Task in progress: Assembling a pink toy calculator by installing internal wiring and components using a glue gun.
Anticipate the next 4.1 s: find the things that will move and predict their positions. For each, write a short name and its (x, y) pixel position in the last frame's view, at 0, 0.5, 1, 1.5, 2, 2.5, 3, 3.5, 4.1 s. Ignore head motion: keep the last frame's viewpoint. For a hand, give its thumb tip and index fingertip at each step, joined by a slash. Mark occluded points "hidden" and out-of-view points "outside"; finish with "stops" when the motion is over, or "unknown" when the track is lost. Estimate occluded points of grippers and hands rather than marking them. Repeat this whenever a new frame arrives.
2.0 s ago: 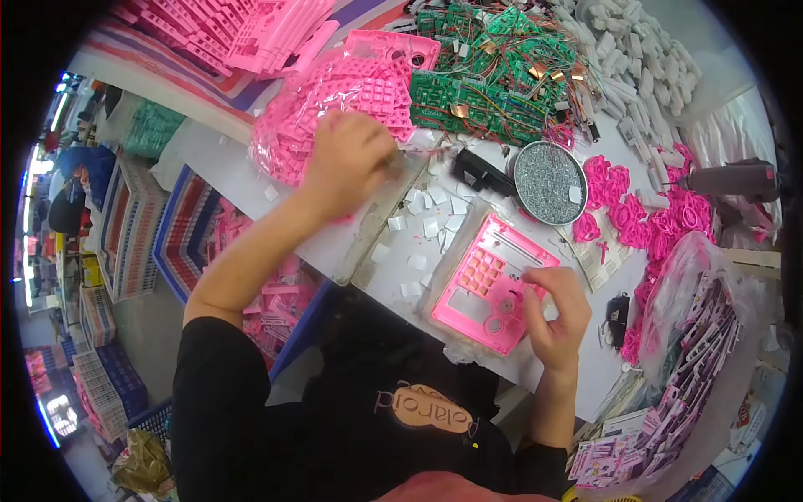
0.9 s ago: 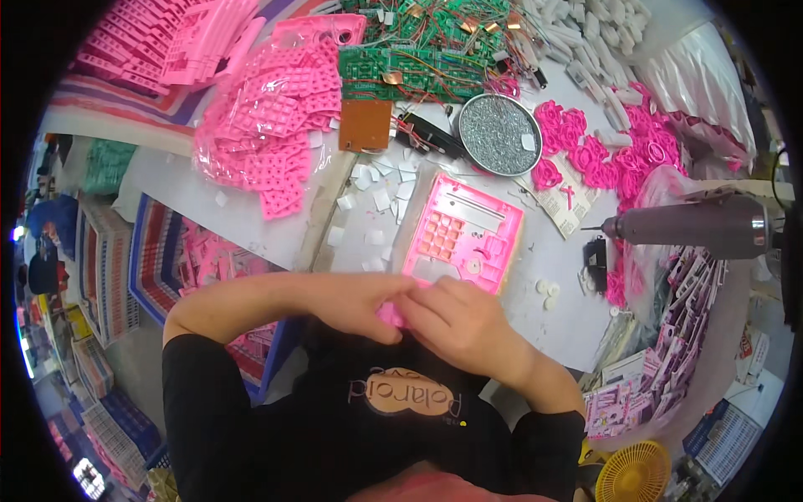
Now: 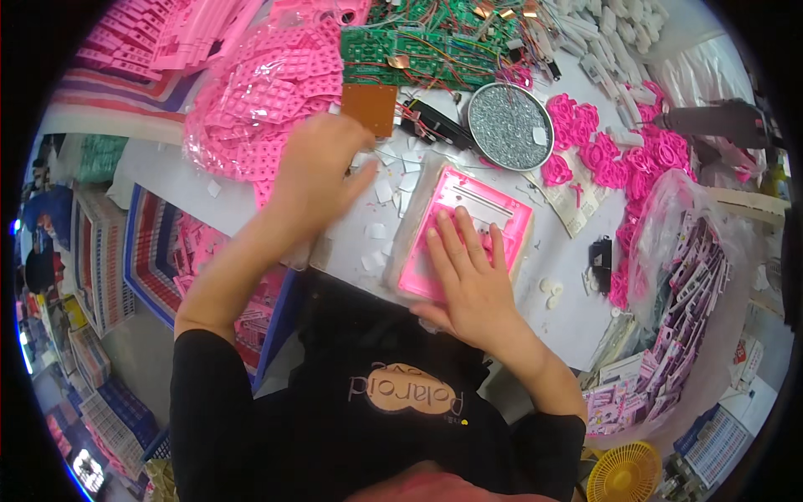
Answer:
brown circuit board with wires: (369, 108) (377, 104) (383, 175) (341, 151) (325, 195) (361, 227) (405, 222) (393, 232) (334, 190)
left hand: (369, 168)/(370, 143) (366, 106)/(369, 85) (357, 181)/(385, 158) (305, 161)/(328, 140) (299, 182)/(333, 146) (345, 225)/(366, 200) (334, 261)/(335, 245) (354, 279)/(367, 240) (327, 205)/(351, 190)
right hand: (417, 310)/(435, 232) (420, 306)/(431, 231) (415, 170)/(428, 168) (457, 157)/(452, 181) (428, 186)/(424, 188) (399, 233)/(404, 210) (431, 215)/(430, 217) (435, 222)/(429, 222) (434, 243)/(439, 222)

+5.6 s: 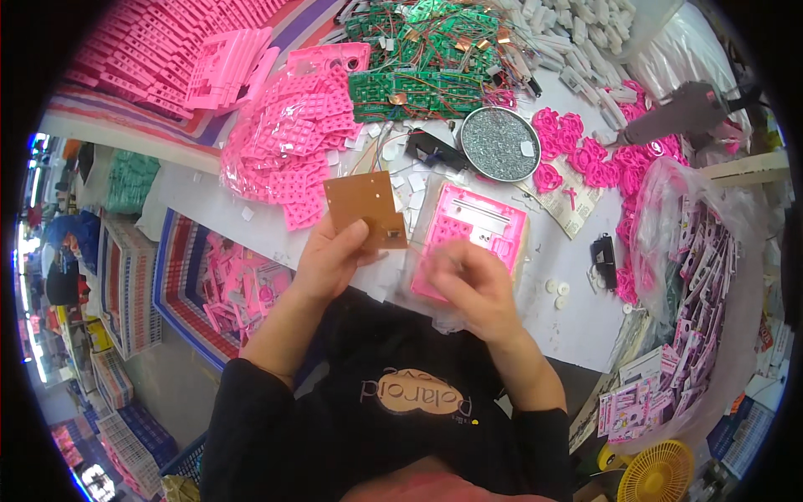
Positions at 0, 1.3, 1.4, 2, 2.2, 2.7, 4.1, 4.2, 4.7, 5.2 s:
brown circuit board with wires: (365, 211) (445, 310) (443, 309) (459, 247) (456, 244) (456, 241) (450, 237) (452, 238) (457, 244) (457, 244)
grey electric screwdriver: (678, 114) (678, 114) (678, 114) (678, 114) (678, 114) (678, 114) (678, 114) (678, 114) (678, 114) (564, 225)
left hand: (356, 229)/(377, 206) (435, 329)/(444, 321) (433, 327)/(440, 323) (398, 336)/(406, 312) (394, 313)/(397, 289) (428, 301)/(441, 263) (493, 128)/(483, 124) (478, 178)/(471, 173) (438, 268)/(437, 262) (441, 272)/(442, 265)
right hand: (430, 276)/(429, 270) (448, 319)/(433, 284) (447, 314)/(434, 280) (463, 246)/(459, 219) (462, 241)/(460, 213) (477, 232)/(492, 181) (452, 277)/(452, 252) (454, 277)/(454, 252) (710, 191)/(719, 173) (519, 243)/(532, 198)

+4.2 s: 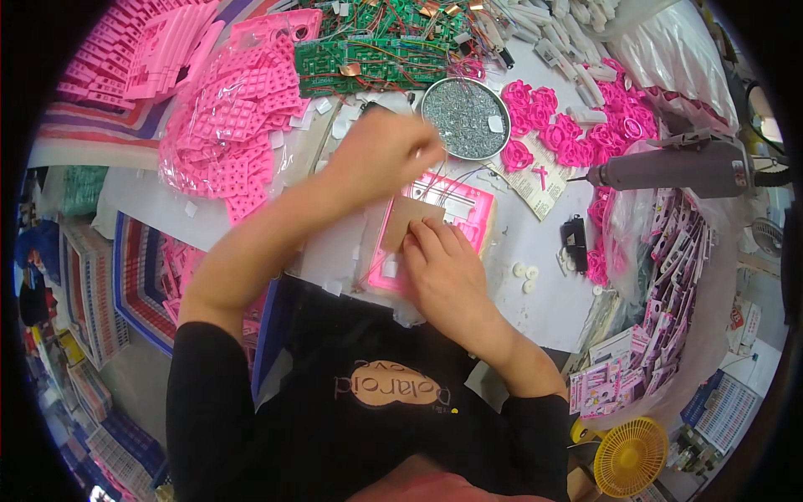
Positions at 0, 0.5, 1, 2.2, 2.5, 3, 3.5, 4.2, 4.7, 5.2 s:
grey electric screwdriver: (678, 167) (678, 167) (561, 244) (547, 239) (532, 234) (554, 268) (531, 269) (546, 271) (550, 273) (495, 214)
left hand: (440, 158)/(432, 151) (396, 257)/(395, 251) (399, 261)/(401, 253) (401, 260)/(395, 253) (401, 262)/(398, 252) (405, 258)/(405, 251) (437, 143)/(437, 136) (438, 179)/(427, 172) (400, 255)/(396, 248) (389, 276)/(399, 261)
right hand: (414, 266)/(414, 239) (702, 191)/(712, 173) (494, 248)/(510, 192) (481, 234)/(492, 203) (446, 221)/(469, 205) (471, 273)/(477, 231) (448, 264)/(461, 235) (444, 270)/(457, 236) (447, 276)/(459, 239) (388, 210)/(418, 192)

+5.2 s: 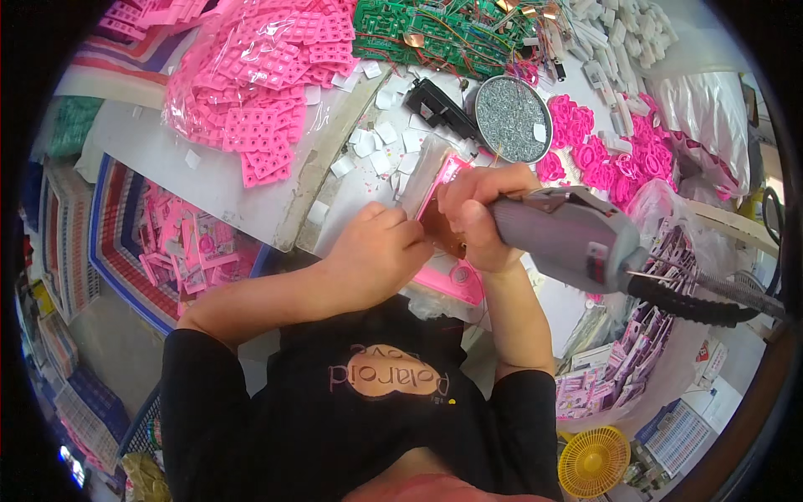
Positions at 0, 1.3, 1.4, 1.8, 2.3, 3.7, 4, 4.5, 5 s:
grey electric screwdriver: (560, 235) (712, 194) stops
left hand: (412, 262)/(426, 249) (426, 246)/(440, 225) (421, 248)/(438, 225) (424, 251)/(422, 242) (424, 251)/(427, 241) (415, 250)/(428, 239) (401, 202)/(394, 177) (407, 222)/(397, 220) (435, 272)/(439, 262)
right hand: (457, 206)/(484, 192) (445, 244)/(446, 210) (447, 242)/(447, 210) (448, 242)/(453, 217) (447, 249)/(455, 232) (426, 271)/(430, 258) (430, 281)/(428, 255) (416, 289)/(415, 250) (450, 276)/(459, 265)

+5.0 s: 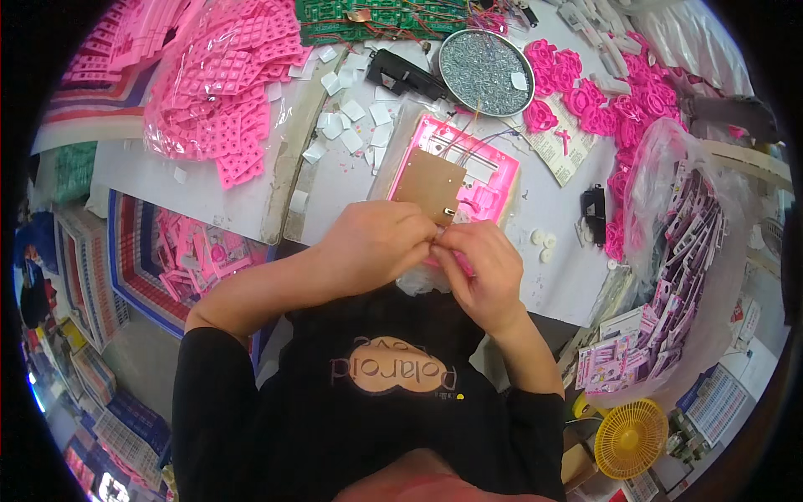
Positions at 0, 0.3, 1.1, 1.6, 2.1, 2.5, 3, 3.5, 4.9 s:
left hand: (424, 245)/(426, 232) (393, 254)/(411, 226) (422, 289)/(445, 273) (404, 274)/(426, 255) (404, 277)/(431, 250) (423, 287)/(448, 270) (436, 204)/(446, 192) (459, 150)/(463, 142) (459, 195)/(460, 186)
right hand: (440, 247)/(445, 233) (469, 248)/(471, 234) (456, 274)/(460, 263) (455, 283)/(460, 278) (458, 276)/(462, 265) (472, 303)/(462, 277) (458, 154)/(477, 163) (447, 205)/(440, 189) (465, 217)/(468, 206)

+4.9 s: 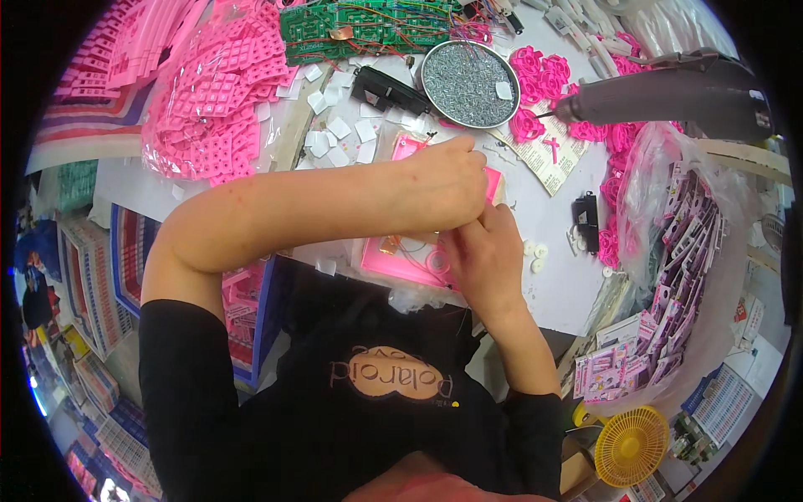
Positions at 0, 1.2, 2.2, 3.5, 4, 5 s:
left hand: (446, 209)/(447, 200) (447, 183)/(442, 178) (429, 143)/(417, 130) (430, 186)/(430, 177) (423, 197)/(424, 188) (410, 175)/(411, 165)
right hand: (452, 230)/(454, 220) (466, 229)/(455, 212) (463, 226)/(459, 208) (457, 202)/(459, 190) (470, 194)/(463, 160) (486, 226)/(485, 191)

